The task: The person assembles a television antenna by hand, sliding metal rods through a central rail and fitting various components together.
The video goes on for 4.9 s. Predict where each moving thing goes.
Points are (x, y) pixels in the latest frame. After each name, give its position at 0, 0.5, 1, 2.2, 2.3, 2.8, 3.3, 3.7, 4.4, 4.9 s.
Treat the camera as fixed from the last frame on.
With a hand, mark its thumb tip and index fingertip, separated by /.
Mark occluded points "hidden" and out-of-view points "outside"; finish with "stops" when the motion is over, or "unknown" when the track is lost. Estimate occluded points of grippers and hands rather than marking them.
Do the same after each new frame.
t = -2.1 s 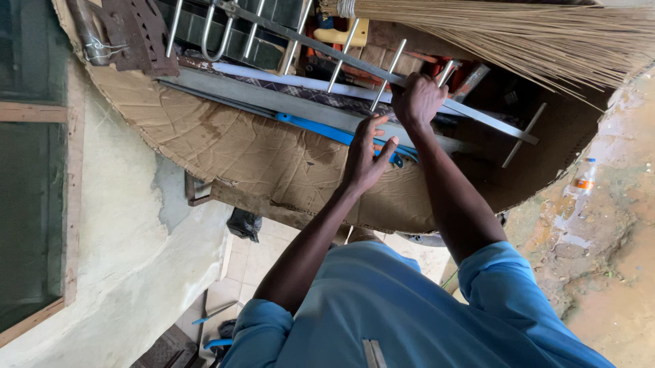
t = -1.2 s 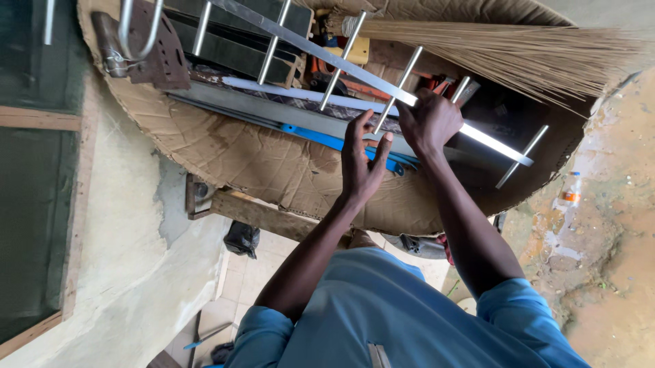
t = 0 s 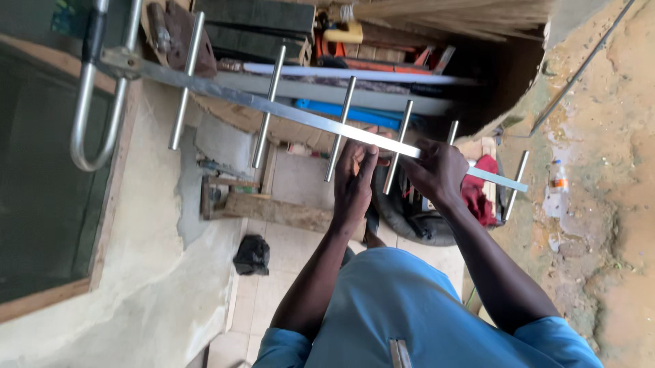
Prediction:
silver TV antenna: (305, 119) (292, 174) (308, 249) outside outside outside outside outside outside outside
left hand: (373, 146)/(374, 124) (321, 220)/(327, 187) (326, 284)/(338, 266) outside outside outside outside outside outside outside
right hand: (399, 155)/(413, 151) (372, 217)/(376, 215) (359, 266)/(358, 259) outside outside outside outside outside outside outside

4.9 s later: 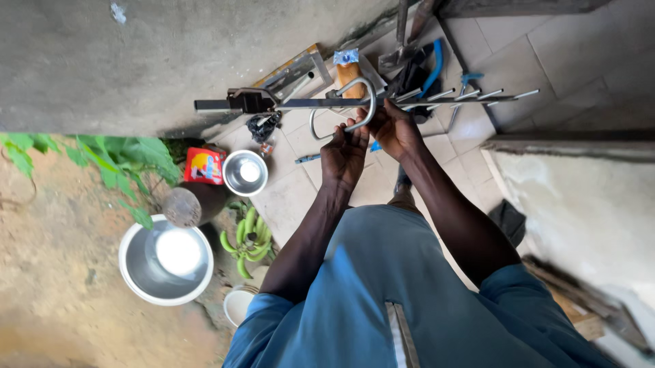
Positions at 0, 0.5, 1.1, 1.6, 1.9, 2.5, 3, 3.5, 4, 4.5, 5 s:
silver TV antenna: (394, 102) (421, 79) (424, 75) (425, 73) (421, 74) (401, 71) (406, 76) (405, 76) (418, 69) stops
left hand: (336, 129)/(342, 128) (385, 127)/(397, 124) (387, 109)/(384, 114) (394, 90)/(392, 97) (399, 85)/(395, 91) (391, 99)/(383, 89) (390, 101)/(385, 92) (389, 108)/(384, 100) (394, 116)/(389, 107) (419, 114)/(412, 100) (467, 113)/(469, 94)
right hand: (389, 97)/(368, 103) (399, 90)/(396, 88) (404, 97)/(408, 93) (404, 105)/(403, 105) (398, 106)/(398, 105) (379, 96)/(380, 97) (381, 99)/(380, 97) (384, 101)/(385, 94) (395, 117)/(396, 110) (434, 104)/(434, 94) (483, 104)/(484, 95)

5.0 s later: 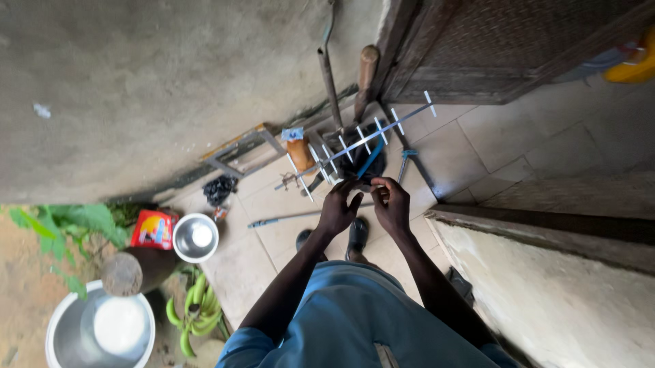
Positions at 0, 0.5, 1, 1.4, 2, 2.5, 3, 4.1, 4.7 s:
left hand: (359, 196)/(360, 180) (343, 209)/(351, 196) (358, 269)/(370, 261) (362, 361)/(377, 357) outside outside outside outside outside
right hand: (373, 188)/(373, 181) (360, 204)/(363, 197) (362, 281)/(369, 276) outside outside outside outside outside outside

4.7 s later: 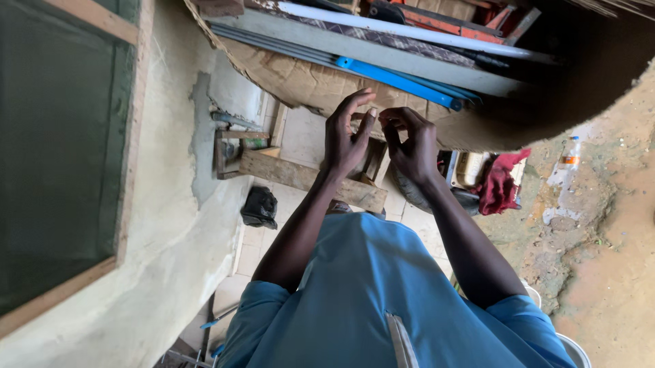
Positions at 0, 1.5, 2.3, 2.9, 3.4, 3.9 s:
rusty charcoal iron: (217, 5) outside outside outside outside (389, 147)
left hand: (373, 110)/(373, 95) outside (185, 10)/outside (200, 25)/(195, 5) (270, 50)/(270, 37) (369, 145)/(368, 126)
right hand: (387, 124)/(385, 112) outside outside outside outside/(308, 4) (395, 117)/(397, 126)

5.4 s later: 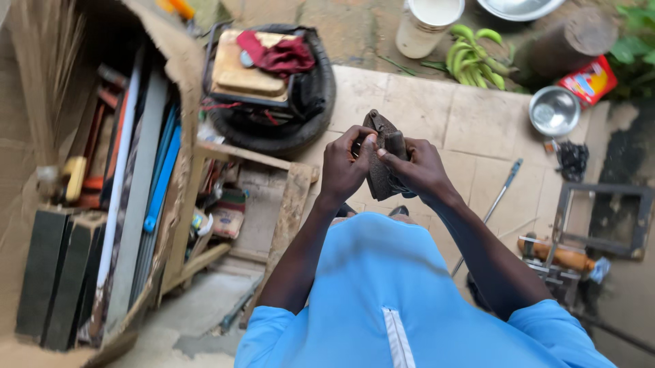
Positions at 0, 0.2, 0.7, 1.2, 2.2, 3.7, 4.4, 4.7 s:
rusty charcoal iron: (384, 155) (435, 158) (563, 199) (634, 227) outside (538, 194) stops
left hand: (372, 136)/(374, 136) (426, 136)/(426, 142) (559, 175)/(543, 183) outside/(629, 199) outside (572, 172)/(566, 170) (576, 173)/(569, 172) (579, 179)/(571, 176)
right hand: (380, 152)/(382, 157) (431, 156)/(429, 160) (553, 192)/(547, 197) (628, 215)/(615, 222) outside/(644, 202) (539, 198)/(537, 197) (536, 197)/(534, 196) (534, 190)/(532, 190)

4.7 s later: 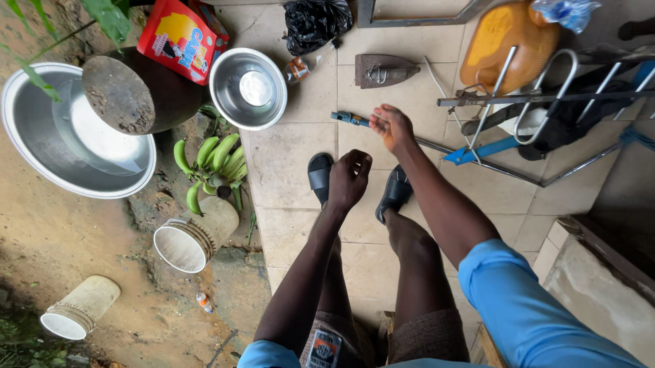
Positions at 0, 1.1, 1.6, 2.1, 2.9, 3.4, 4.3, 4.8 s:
left hand: (370, 157)/(366, 159) outside/(466, 356) outside outside outside outside outside outside
right hand: (384, 111)/(384, 106) (504, 342)/(492, 319) outside outside outside outside outside outside

